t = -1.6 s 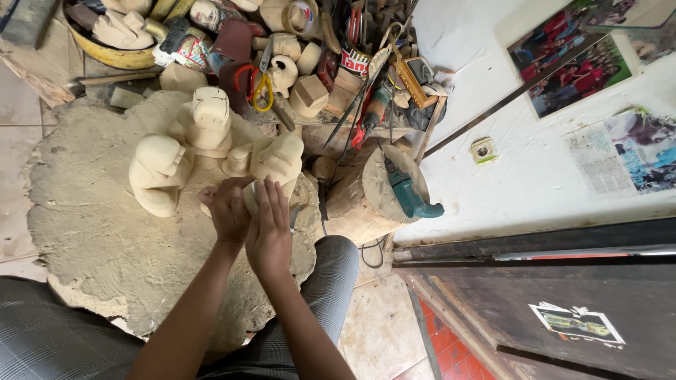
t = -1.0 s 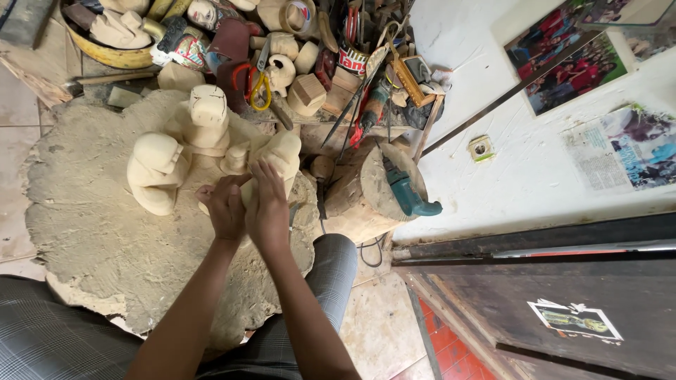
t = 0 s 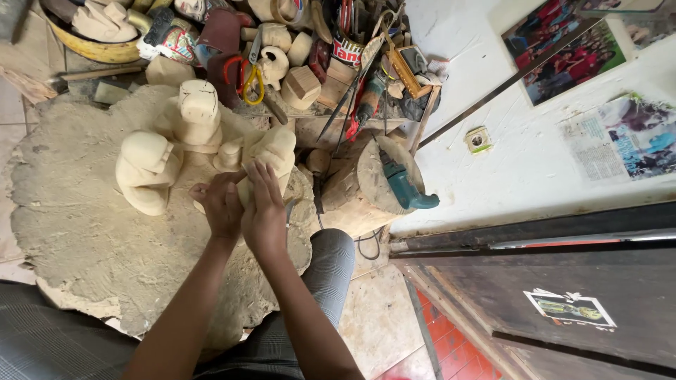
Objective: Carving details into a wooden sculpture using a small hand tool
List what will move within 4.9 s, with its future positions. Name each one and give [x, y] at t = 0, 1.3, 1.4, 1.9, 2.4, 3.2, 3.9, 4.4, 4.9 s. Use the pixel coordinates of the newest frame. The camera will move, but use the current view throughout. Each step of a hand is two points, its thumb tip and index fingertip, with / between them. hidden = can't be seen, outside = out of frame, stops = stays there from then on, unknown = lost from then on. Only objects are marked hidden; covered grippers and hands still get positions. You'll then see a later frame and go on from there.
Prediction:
pale wooden figurine with rounded head: [244, 192] [247, 202] [244, 199] [241, 198] [242, 206] [243, 220] [241, 260] [241, 260] [235, 225]
dark brown piece of sandpaper: hidden [248, 190] [246, 187] [242, 188] [253, 195] [268, 205] [276, 223] [264, 210] [243, 194]
left hand: [233, 181]/[249, 171] [233, 182]/[248, 173] [233, 182]/[247, 175] [232, 182]/[248, 175] [234, 184]/[247, 183] [245, 174]/[246, 190] [296, 197]/[285, 176] [242, 165]/[239, 157] [209, 193]/[232, 190]
right hand: [253, 187]/[249, 165] [255, 207]/[253, 186] [251, 200]/[249, 178] [248, 204]/[246, 183] [242, 192]/[242, 171] [283, 197]/[270, 190] [287, 202]/[274, 195] [274, 200]/[266, 192] [251, 209]/[251, 186]

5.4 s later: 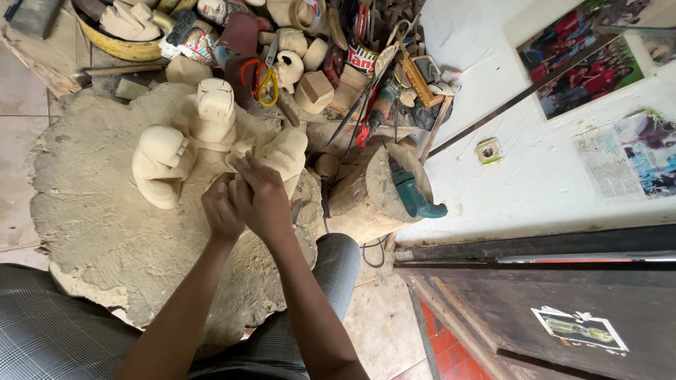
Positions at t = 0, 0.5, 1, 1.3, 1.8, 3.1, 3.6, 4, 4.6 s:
pale wooden figurine with rounded head: [232, 192] hidden hidden hidden [240, 187] hidden [245, 192] [256, 195] [256, 192]
dark brown piece of sandpaper: [235, 165] [234, 185] hidden hidden hidden hidden hidden hidden hidden
left hand: [220, 183]/[246, 185] [225, 177]/[245, 188] [241, 178]/[243, 199] [238, 180]/[254, 180] [238, 180]/[250, 188] [247, 183]/[248, 193] [240, 184]/[254, 190] [257, 188]/[261, 185] [248, 184]/[261, 189]
right hand: [238, 178]/[233, 161] [240, 203]/[236, 179] [234, 175]/[235, 166] [243, 197]/[246, 170] [242, 188]/[249, 163] [248, 184]/[253, 163] [254, 187]/[251, 170] [265, 199]/[261, 178] [267, 177]/[263, 169]

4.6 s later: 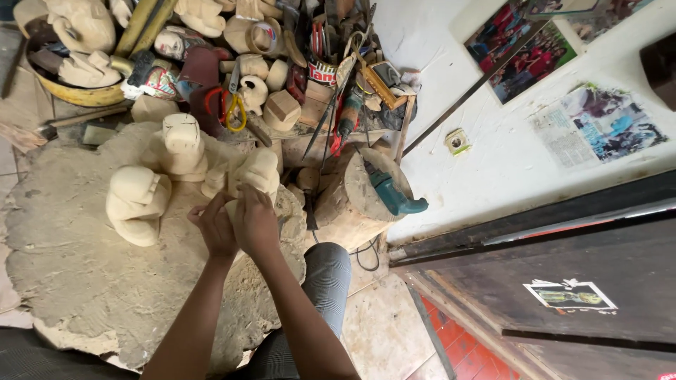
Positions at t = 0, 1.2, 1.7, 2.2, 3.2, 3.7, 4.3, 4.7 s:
pale wooden figurine with rounded head: [231, 212] [239, 214] [228, 227] [223, 232] [219, 222] [227, 236] [217, 212] hidden
dark brown piece of sandpaper: hidden hidden [240, 200] [256, 216] hidden hidden hidden hidden
left hand: [224, 206]/[237, 209] [227, 207]/[241, 198] [207, 211]/[220, 210] [205, 182]/[196, 194] [210, 210]/[234, 205] [206, 212]/[227, 217] [207, 211]/[227, 210] [212, 210]/[223, 218]
right hand: [240, 196]/[236, 189] [250, 208]/[241, 186] [250, 194]/[231, 193] [264, 198]/[244, 191] [223, 211]/[219, 196] [217, 198]/[225, 210] [212, 210]/[219, 190] [213, 208]/[223, 205]

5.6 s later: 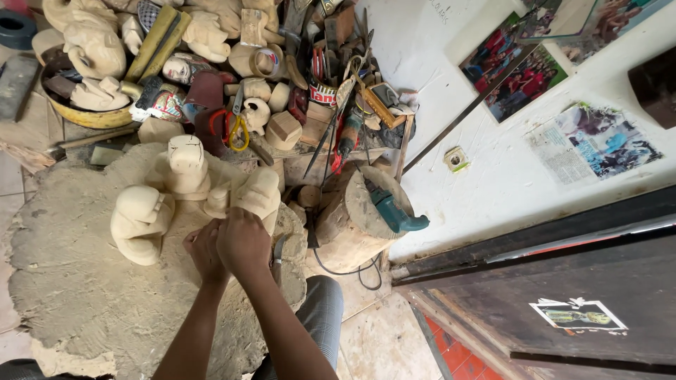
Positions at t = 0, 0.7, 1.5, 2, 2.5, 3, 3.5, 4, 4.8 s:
pale wooden figurine with rounded head: hidden [227, 233] [228, 231] [227, 236] [226, 240] [225, 245] [211, 236] [218, 240] [223, 243]
right hand: [225, 226]/[229, 221] [236, 220]/[235, 220] [234, 226]/[237, 217] [229, 226]/[230, 215] [231, 223]/[236, 223] [232, 240]/[220, 224] [213, 234]/[214, 216] [228, 229]/[220, 219] [238, 240]/[230, 216]

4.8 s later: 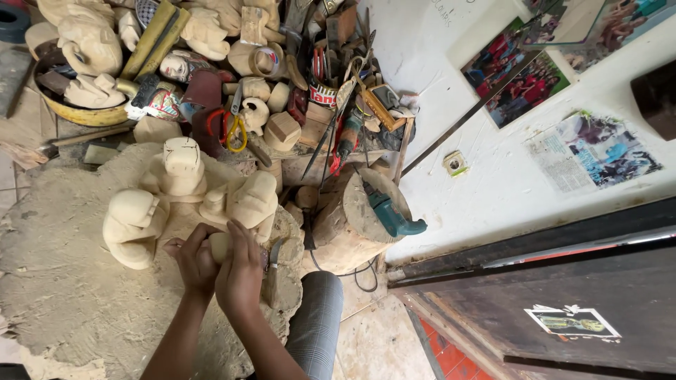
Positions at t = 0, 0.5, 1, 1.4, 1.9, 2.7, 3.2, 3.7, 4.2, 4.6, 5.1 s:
pale wooden figurine with rounded head: [220, 247] [222, 254] [216, 246] [214, 242] [227, 272] hidden hidden [222, 246] [231, 249] [227, 257] [224, 265]
dark brown piece of sandpaper: [262, 256] hidden hidden hidden hidden hidden hidden hidden [223, 221] [260, 251] [258, 255]
left hand: [210, 244]/[221, 240] [212, 243]/[223, 239] [208, 244]/[222, 239] [203, 240]/[218, 236] [212, 240]/[221, 240] [208, 240]/[219, 242] [210, 243]/[222, 248] [215, 239]/[227, 236] [212, 240]/[223, 234] [248, 246]/[237, 237] [245, 230]/[235, 223]
right hand: [235, 247]/[227, 223] [224, 224]/[209, 226] [224, 226]/[207, 222] [221, 233]/[210, 218] [215, 226]/[215, 236] [213, 233]/[217, 235] [212, 233]/[214, 235] [230, 254]/[227, 224] [234, 217]/[219, 207] [260, 241]/[250, 214] [258, 242]/[251, 215]

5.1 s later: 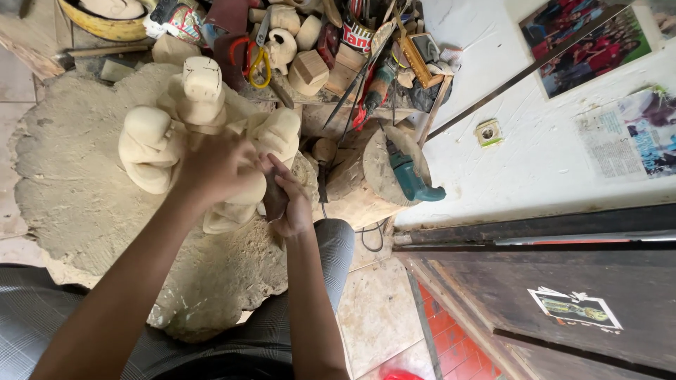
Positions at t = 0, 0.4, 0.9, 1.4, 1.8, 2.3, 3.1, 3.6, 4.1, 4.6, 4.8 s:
pale wooden figurine with rounded head: [237, 201] [237, 201] [246, 185] [237, 187] [237, 178] [245, 203] [244, 205] [237, 181] [243, 211] [238, 180] [238, 178]
left hand: [262, 167]/[252, 158] [241, 146]/[239, 142] [230, 167]/[250, 173] [227, 171]/[246, 177] [225, 171]/[247, 174] [230, 175]/[248, 180] [228, 174]/[247, 178] [224, 171]/[241, 172] [226, 180]/[241, 180] [223, 175]/[243, 176] [227, 173]/[245, 172]
right hand: [275, 182]/[270, 153] [270, 182]/[270, 167] [257, 185]/[262, 158] [239, 159]/[235, 162] [245, 183]/[243, 157] [238, 154]/[238, 169] [241, 158]/[240, 164] [245, 184]/[249, 149] [240, 160]/[233, 148] [231, 183]/[234, 157] [229, 176]/[234, 148]

